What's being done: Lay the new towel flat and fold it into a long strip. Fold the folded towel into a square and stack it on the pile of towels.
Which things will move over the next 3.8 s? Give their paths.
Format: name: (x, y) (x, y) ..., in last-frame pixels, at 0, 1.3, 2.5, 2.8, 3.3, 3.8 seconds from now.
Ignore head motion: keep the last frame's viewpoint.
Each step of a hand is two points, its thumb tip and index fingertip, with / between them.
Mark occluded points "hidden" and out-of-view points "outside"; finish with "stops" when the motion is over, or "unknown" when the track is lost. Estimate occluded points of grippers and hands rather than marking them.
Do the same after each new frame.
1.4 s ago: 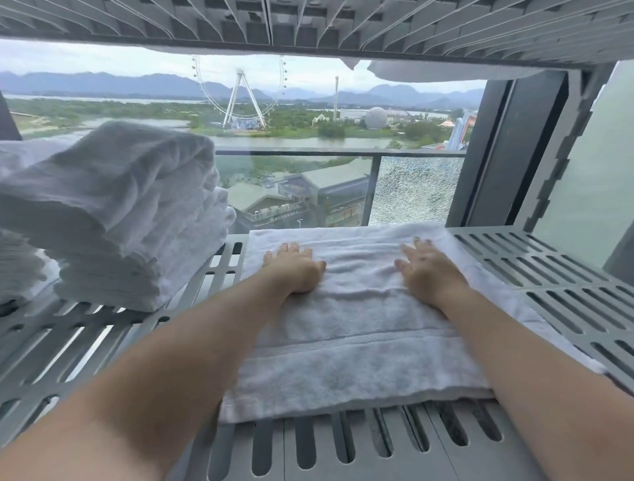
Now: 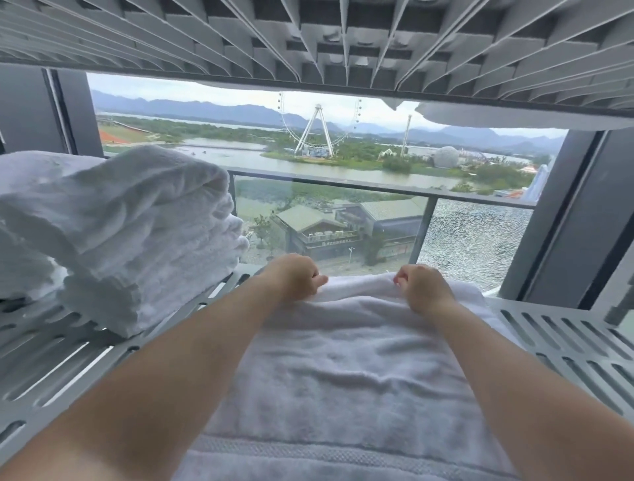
white towel: (352, 382) (358, 411) (375, 413) (377, 418) (371, 420) (375, 415)
left hand: (325, 278)/(302, 291) (287, 265)/(292, 263) (254, 335)/(259, 336) (254, 332)/(260, 334) (332, 310)/(347, 305) (391, 351)/(386, 313)
right hand: (402, 277)/(401, 282) (459, 311)/(449, 307) (512, 372)/(486, 360) (521, 372)/(496, 364) (467, 327)/(455, 329) (433, 330)/(448, 309)

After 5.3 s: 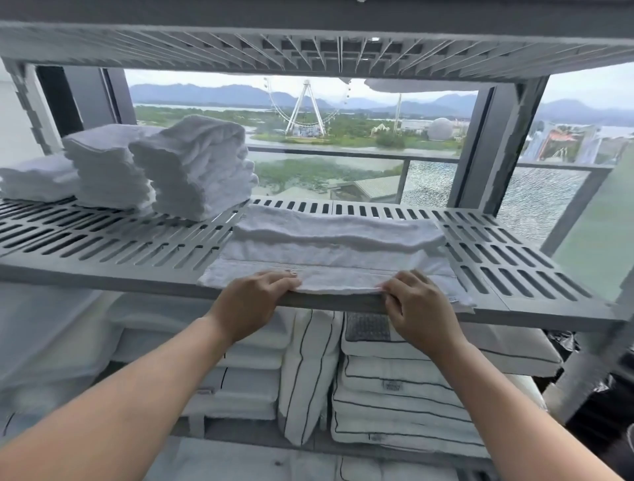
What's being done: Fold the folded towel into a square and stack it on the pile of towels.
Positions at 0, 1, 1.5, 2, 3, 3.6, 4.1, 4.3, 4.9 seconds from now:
white towel: (335, 253) (338, 226) (342, 238) (332, 238) (344, 226) (308, 225) (280, 223) (279, 222) (289, 213)
left hand: (274, 293)/(294, 282) (284, 196)/(286, 198) (294, 214)/(303, 209) (367, 225)/(371, 219) (339, 226)/(336, 221) (270, 219)/(275, 217) (249, 187)/(267, 204) (238, 183)/(258, 195) (278, 203)/(285, 206)
right hand: (388, 297)/(386, 292) (394, 204)/(390, 205) (387, 218)/(381, 219) (394, 211)/(416, 228) (398, 193)/(392, 202) (318, 166)/(316, 163) (259, 196)/(264, 200) (259, 197)/(256, 207) (246, 220)/(252, 231)

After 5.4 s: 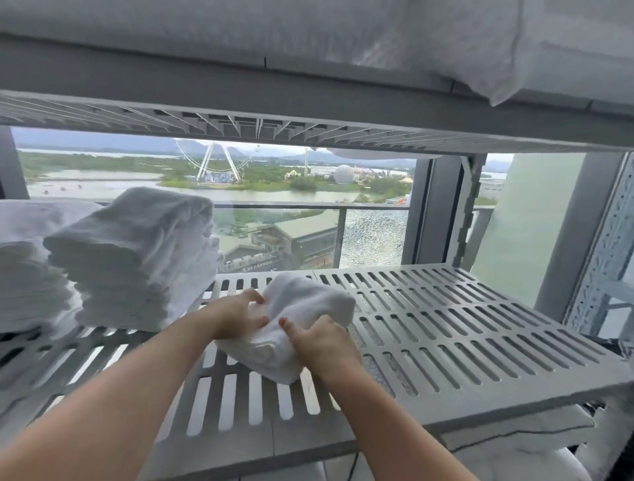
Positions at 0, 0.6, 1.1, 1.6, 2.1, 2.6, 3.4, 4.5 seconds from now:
white towel: (292, 319) (195, 294) outside outside outside outside outside outside
medium stack of folded white towels: (35, 273) (35, 273) (35, 273) (35, 273) (35, 273) (35, 273) (35, 273) (15, 268)
left hand: (267, 317)/(262, 301) (153, 331)/(154, 278) outside outside outside outside outside outside
right hand: (284, 316)/(317, 327) (216, 340)/(245, 303) outside outside outside outside outside (36, 302)/(41, 306)

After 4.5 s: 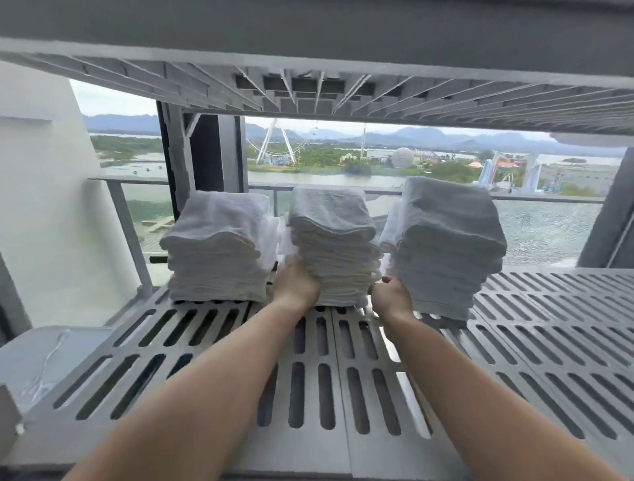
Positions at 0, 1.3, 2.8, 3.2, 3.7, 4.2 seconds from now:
medium stack of folded white towels: (334, 248) (318, 245) (314, 248) (314, 247) (324, 242) (324, 242)
left hand: (312, 278)/(302, 266) (316, 246)/(288, 235) (289, 202)/(283, 210) (291, 207)/(289, 221) (331, 199)/(330, 207) (453, 250)/(407, 212)
right hand: (374, 281)/(369, 284) (355, 234)/(350, 237) (339, 224)/(338, 224) (339, 221)/(339, 220) (395, 196)/(386, 192) (503, 212)/(501, 226)

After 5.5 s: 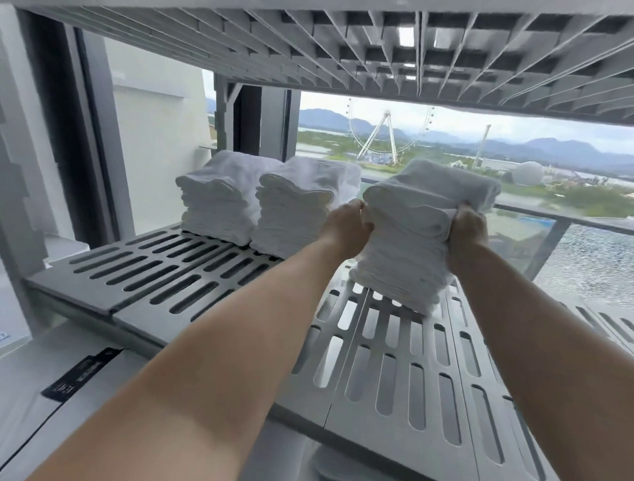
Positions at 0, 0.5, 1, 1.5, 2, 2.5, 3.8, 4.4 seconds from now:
tall stack of folded white towels: (416, 236) (412, 233) (415, 234) (398, 227) (393, 227) (394, 228) (390, 224) (393, 222)
left hand: (370, 224)/(361, 209) (368, 189)/(367, 196) (369, 183)/(377, 198) (371, 157)/(357, 191) (388, 182)/(384, 165) (387, 179)/(375, 189) (392, 229)/(399, 186) (388, 236)/(399, 192)
right hand: (462, 201)/(458, 207) (462, 191)/(447, 202) (457, 230)/(441, 233) (429, 231)/(417, 234) (432, 188)/(431, 198) (442, 174)/(436, 192) (426, 231)/(413, 231) (443, 234)/(430, 240)

